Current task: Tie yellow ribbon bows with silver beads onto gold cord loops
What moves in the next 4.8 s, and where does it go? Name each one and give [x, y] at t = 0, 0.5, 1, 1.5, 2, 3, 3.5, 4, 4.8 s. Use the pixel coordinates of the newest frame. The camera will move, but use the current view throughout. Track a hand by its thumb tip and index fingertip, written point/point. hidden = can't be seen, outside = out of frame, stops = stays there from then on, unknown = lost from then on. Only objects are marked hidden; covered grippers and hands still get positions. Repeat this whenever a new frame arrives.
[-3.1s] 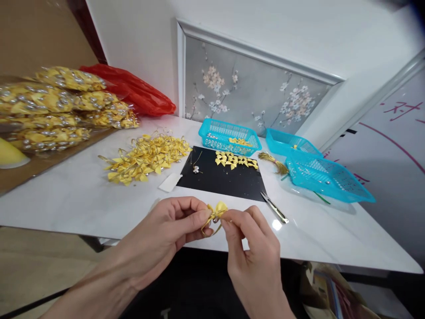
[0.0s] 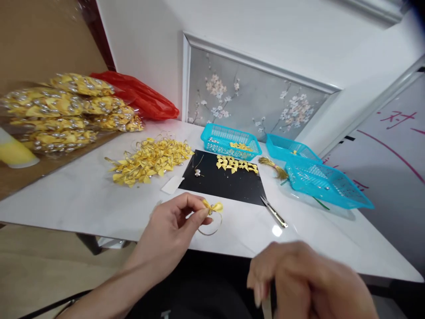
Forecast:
yellow bow with silver beads and gold loop: [212, 209] [218, 217] [219, 215] [213, 209] [217, 213] [215, 216] [216, 217] [216, 217] [217, 221]
left hand: [211, 212]/[207, 218] [212, 216]/[215, 222] [211, 215]/[218, 223] [203, 212]/[216, 218] [218, 219]/[217, 230] [216, 211]/[212, 223] [218, 212]/[214, 224] [217, 214]/[212, 224] [220, 214]/[211, 227]
right hand: [268, 251]/[259, 282] [226, 215]/[225, 230] [248, 209]/[241, 195] [276, 209]/[275, 208] unknown

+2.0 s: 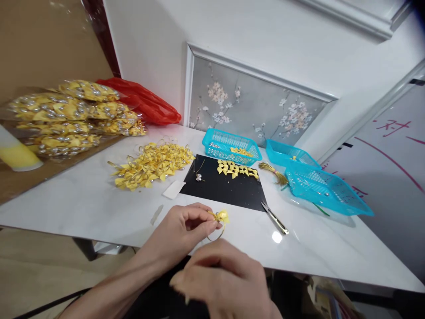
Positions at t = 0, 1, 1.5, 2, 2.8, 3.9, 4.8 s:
yellow bow with silver beads and gold loop: [220, 218] [218, 221] [219, 222] [219, 223] [220, 227] [226, 227] [222, 220]
left hand: [221, 224]/[220, 235] [219, 216]/[215, 228] [221, 217]/[217, 230] [220, 219]/[215, 229] [223, 219]/[214, 232] [220, 230]/[214, 244] [220, 227]/[215, 234]

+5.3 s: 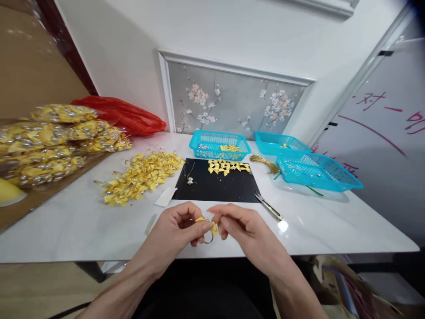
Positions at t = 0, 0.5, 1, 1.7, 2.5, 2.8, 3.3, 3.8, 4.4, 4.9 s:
yellow bow with silver beads and gold loop: [209, 227] [209, 232] [212, 228] [207, 219] [216, 223] [213, 221] [214, 220] [215, 220] [210, 208] [217, 215]
metal thread snips: [269, 207] [269, 207] hidden hidden [253, 223] [224, 234] [224, 227] [226, 225] [243, 197] hidden
left hand: [215, 223]/[203, 228] [212, 224]/[209, 224] [211, 222]/[210, 229] [209, 222]/[210, 219] [215, 229]/[215, 222] [214, 226]/[212, 220] [213, 228]/[211, 221] [216, 227]/[214, 223] [211, 210]/[207, 201] [213, 214]/[217, 218]
right hand: [221, 217]/[208, 213] [222, 211]/[223, 224] [241, 202]/[241, 214] [253, 192]/[252, 189] [259, 230]/[245, 225] [234, 242]/[220, 240] [233, 233]/[223, 233] [232, 228]/[222, 241] [248, 206]/[242, 201] [231, 213]/[226, 206]

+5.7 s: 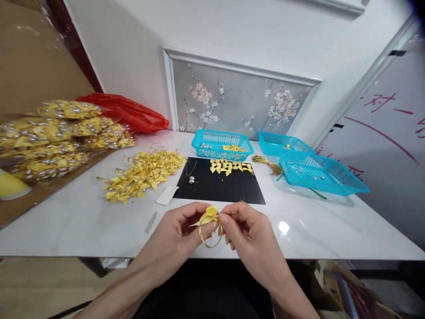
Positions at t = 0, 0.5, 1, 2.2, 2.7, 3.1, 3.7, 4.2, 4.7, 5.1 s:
yellow bow with silver beads and gold loop: [210, 219] [211, 222] [212, 227] [201, 223] [202, 228] [201, 230] [170, 188] [164, 183] hidden hidden
left hand: [220, 224]/[220, 215] [224, 226]/[221, 225] [222, 230]/[220, 233] [199, 233]/[200, 226] [190, 235]/[192, 237] [189, 236]/[187, 236] [170, 236]/[176, 234] [154, 231]/[161, 235] [164, 225]/[169, 225] [288, 282]/[315, 247]
right hand: [223, 215]/[222, 220] [228, 225]/[221, 223] [233, 228]/[218, 234] [214, 218]/[210, 230] [211, 228]/[207, 238] [212, 227]/[207, 234] [170, 181]/[175, 188] [160, 185]/[164, 180] [197, 146]/[195, 145] [297, 93]/[290, 95]

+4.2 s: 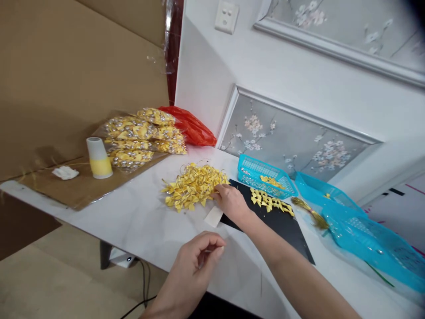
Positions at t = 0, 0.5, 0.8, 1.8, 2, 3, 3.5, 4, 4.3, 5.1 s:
sewing needle with thread: [261, 284] [261, 284] [261, 284] [261, 284] [293, 258] [321, 252] [324, 253] [314, 250] [317, 252] [324, 254]
left hand: [223, 247]/[226, 253] [233, 244]/[234, 245] outside unknown
right hand: [212, 195]/[215, 190] [272, 172]/[267, 170] [388, 148]/[375, 147] [277, 256]/[276, 253] [289, 237]/[292, 246] [333, 260]/[326, 252] [339, 255]/[333, 255] [326, 256]/[317, 254] [330, 261]/[320, 257] [338, 259]/[327, 257]

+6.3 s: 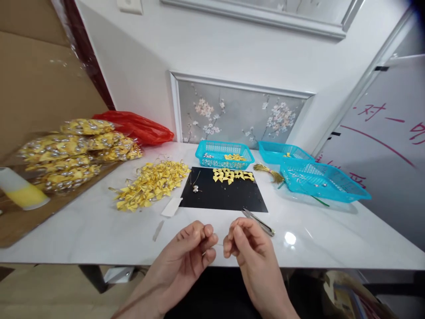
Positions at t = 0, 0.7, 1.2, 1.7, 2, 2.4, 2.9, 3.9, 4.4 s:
sewing needle with thread: [232, 228] [229, 234] [229, 232] [247, 214] [260, 197] hidden hidden [225, 231] [219, 221]
small plain yellow ribbon bow: [230, 180] [230, 180] [230, 180] [230, 180] [230, 180] [230, 180] [227, 180] [209, 218] [213, 216]
left hand: [207, 230]/[202, 238] [226, 251]/[218, 259] [223, 243]/[208, 244] [226, 235]/[214, 235] [220, 210]/[217, 213] [220, 218]/[217, 231] [213, 218]/[214, 232] [212, 224]/[209, 219] [214, 224]/[213, 217]
right hand: [237, 226]/[232, 231] [234, 233]/[228, 242] [235, 231]/[230, 237] [250, 214]/[247, 221] [255, 180]/[255, 181] [239, 178]/[241, 174] [226, 183]/[228, 177] [235, 230]/[229, 228] [229, 230]/[216, 225]

